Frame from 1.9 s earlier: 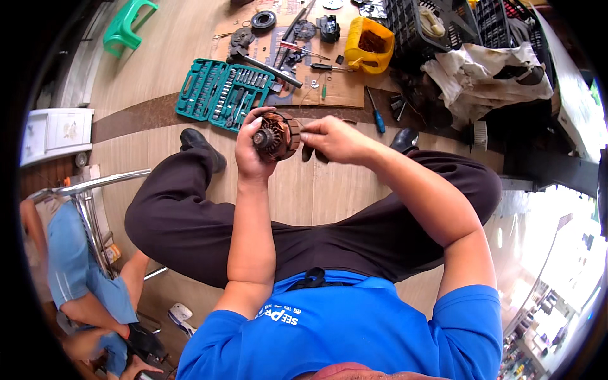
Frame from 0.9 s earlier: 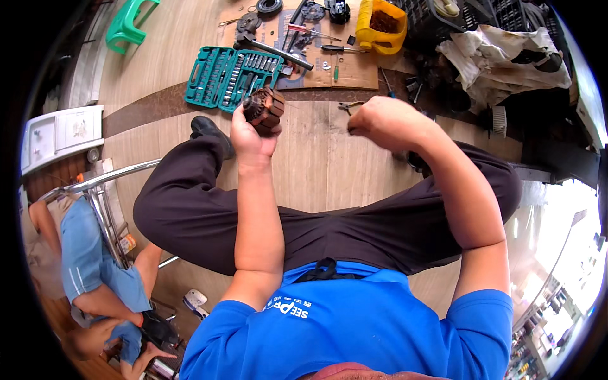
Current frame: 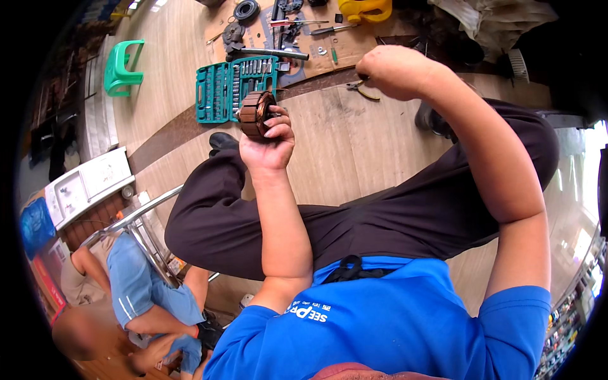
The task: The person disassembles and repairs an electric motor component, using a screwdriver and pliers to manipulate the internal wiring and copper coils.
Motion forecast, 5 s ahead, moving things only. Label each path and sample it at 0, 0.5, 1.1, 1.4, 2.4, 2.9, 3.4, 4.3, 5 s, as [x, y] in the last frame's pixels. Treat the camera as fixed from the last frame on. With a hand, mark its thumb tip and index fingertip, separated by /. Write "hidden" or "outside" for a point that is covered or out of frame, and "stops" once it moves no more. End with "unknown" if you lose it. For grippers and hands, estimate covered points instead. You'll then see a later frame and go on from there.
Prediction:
copper-wound motor armature: [257, 116] [264, 114] [289, 121] [305, 125] [273, 113] [277, 111] [287, 117] [275, 104] [285, 116]
thin copper wire strand: hidden hidden hidden hidden [432, 48] [520, 47] [432, 50] hidden [359, 152]
left hand: [248, 113]/[264, 98] [251, 112]/[272, 96] [262, 109]/[281, 94] [284, 108]/[297, 96] [246, 113]/[264, 96] [251, 108]/[258, 100] [260, 103]/[276, 90] [250, 103]/[262, 95] [261, 105]/[277, 90]
right hand: [374, 83]/[376, 78] [353, 125]/[375, 108] [377, 140]/[373, 99] [332, 107]/[338, 106] [376, 95]/[379, 96] [396, 26]/[393, 19] [480, 40]/[480, 37] [545, 208]/[542, 214] [352, 123]/[349, 107]

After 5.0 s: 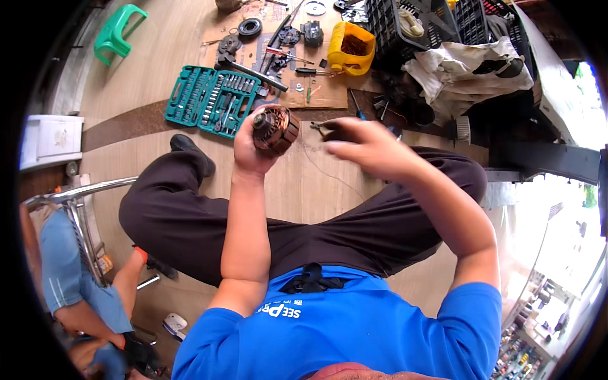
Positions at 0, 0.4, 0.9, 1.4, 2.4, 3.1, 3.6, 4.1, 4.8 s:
copper-wound motor armature: [275, 130] [285, 143] [275, 128] [258, 127] [284, 122] [283, 115] [278, 115] [285, 118] [274, 120]
thin copper wire strand: [328, 174] [317, 165] [305, 156] [295, 148] hidden [301, 134] hidden hidden [321, 107]
left hand: [257, 115]/[276, 106] [274, 122]/[288, 118] [259, 112]/[270, 106] [235, 113]/[252, 103] [275, 117]/[277, 107] [276, 118]/[271, 103] [264, 117]/[273, 100] [271, 116]/[278, 100] [255, 114]/[270, 103]
right hand: [338, 146]/[334, 136] [323, 135]/[319, 140] [324, 168]/[327, 169] [341, 155]/[338, 157] [302, 148]/[307, 147] [304, 148]/[314, 159] [315, 152]/[316, 158] [310, 135]/[306, 144] [360, 104]/[359, 107]

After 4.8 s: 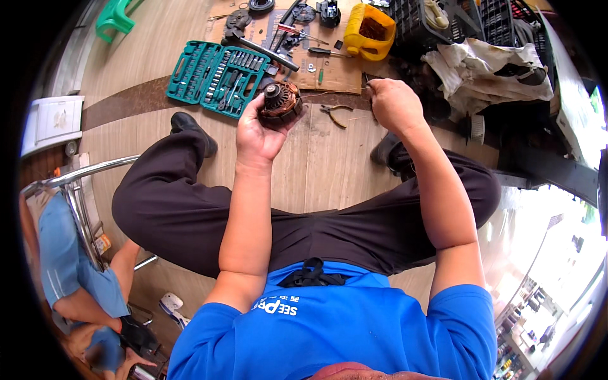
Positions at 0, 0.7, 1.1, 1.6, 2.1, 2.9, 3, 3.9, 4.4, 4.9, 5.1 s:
copper-wound motor armature: [280, 104] [239, 106] [229, 103] [227, 103] [242, 101] [300, 113] [297, 112] [295, 103] [271, 105] [273, 99] [274, 99]
thin copper wire strand: [333, 92] [301, 105] [279, 115] [402, 198] hidden hidden hidden hidden hidden [386, 109] [403, 109]
left hand: [260, 96]/[277, 84] [221, 106]/[234, 89] [218, 103]/[236, 85] [216, 102]/[237, 85] [224, 100]/[246, 83] [274, 99]/[296, 92] [274, 98]/[295, 94] [269, 94]/[285, 88] [248, 100]/[273, 89] stops
right hand: [376, 92]/[374, 95] [370, 169]/[371, 171] [393, 131]/[399, 131] [456, 226]/[449, 215] [466, 252]/[461, 259] [318, 130]/[313, 134] [325, 125]/[325, 134] [318, 159]/[318, 157] [371, 124]/[369, 125] [416, 119]/[411, 111] [443, 139]/[417, 128]

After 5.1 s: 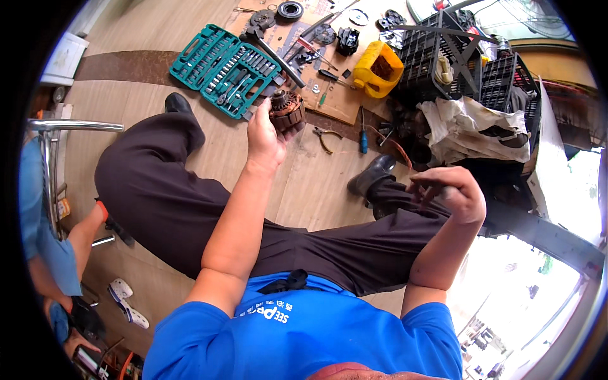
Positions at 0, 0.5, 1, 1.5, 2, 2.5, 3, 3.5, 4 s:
copper-wound motor armature: [286, 110] [315, 119] [314, 119] [305, 117] [299, 115] [266, 106] [266, 106] [280, 107] [299, 125]
thin copper wire strand: [399, 150] hidden hidden hidden hidden hidden [383, 239] [329, 245] hidden
left hand: [266, 101]/[285, 96] [303, 110]/[308, 100] [300, 111]/[306, 104] [287, 107]/[304, 102] [291, 107]/[295, 100] [250, 100]/[265, 91] [247, 99]/[262, 90] [260, 96]/[281, 89] [279, 105]/[301, 101]
right hand: [439, 185]/[418, 172] [336, 136]/[325, 147] [319, 153]/[319, 156] [331, 167]/[330, 170] [380, 147]/[378, 146] [374, 161]/[375, 162] [415, 275]/[411, 284] [389, 318]/[389, 308] [319, 141]/[315, 141]

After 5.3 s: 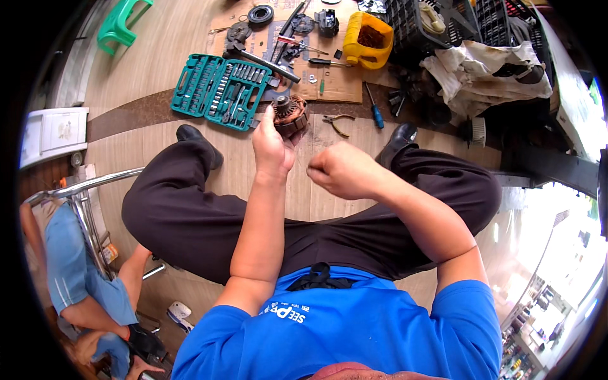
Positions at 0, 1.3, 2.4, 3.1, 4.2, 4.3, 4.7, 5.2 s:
copper-wound motor armature: [290, 115] [305, 129] [279, 112] [297, 112] [303, 134] [299, 133] [289, 137] [282, 140]
left hand: [268, 109]/[285, 100] [288, 107]/[308, 108] [255, 111]/[269, 100] [277, 100]/[290, 93] [292, 116]/[297, 112] [288, 115]/[294, 112] [279, 120]/[284, 119] [274, 123]/[278, 122]
right hand: [317, 169]/[324, 172] [483, 194]/[481, 189] [418, 282]/[416, 277] [444, 278]/[439, 278] [320, 143]/[321, 154] [319, 136]/[323, 152] [348, 136]/[355, 133] [340, 127]/[342, 122]

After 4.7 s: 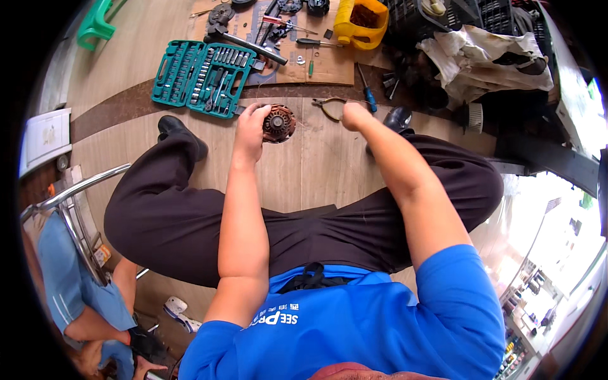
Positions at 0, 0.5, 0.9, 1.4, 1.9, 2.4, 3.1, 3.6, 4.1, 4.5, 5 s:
copper-wound motor armature: [277, 123] [270, 127] [271, 124] [267, 114] [275, 111] [281, 113] [284, 115] [285, 116] [285, 117] [276, 118] [275, 129]
needle-nose pliers: [328, 105] [326, 105] [323, 117] [313, 60] [304, 129] [287, 134] [288, 139] [290, 141] [303, 135] [307, 131] [349, 119]
left hand: [266, 106]/[271, 104] [261, 109]/[265, 108] [261, 104]/[263, 104] [249, 95]/[262, 94] [257, 89]/[268, 92] [265, 89]/[272, 93] [268, 91]/[276, 97] [270, 92]/[276, 98] [275, 97]/[276, 99] [269, 103]/[269, 105] [275, 119]/[272, 118]
right hand: [341, 120]/[347, 117] [331, 111]/[334, 104] [323, 122]/[318, 119] [335, 53]/[316, 63] [349, 122]/[347, 93] [334, 127]/[327, 97] [335, 125]/[329, 106] [336, 119]/[333, 111] [328, 134]/[332, 127] [325, 132]/[329, 126] [346, 130]/[358, 127]

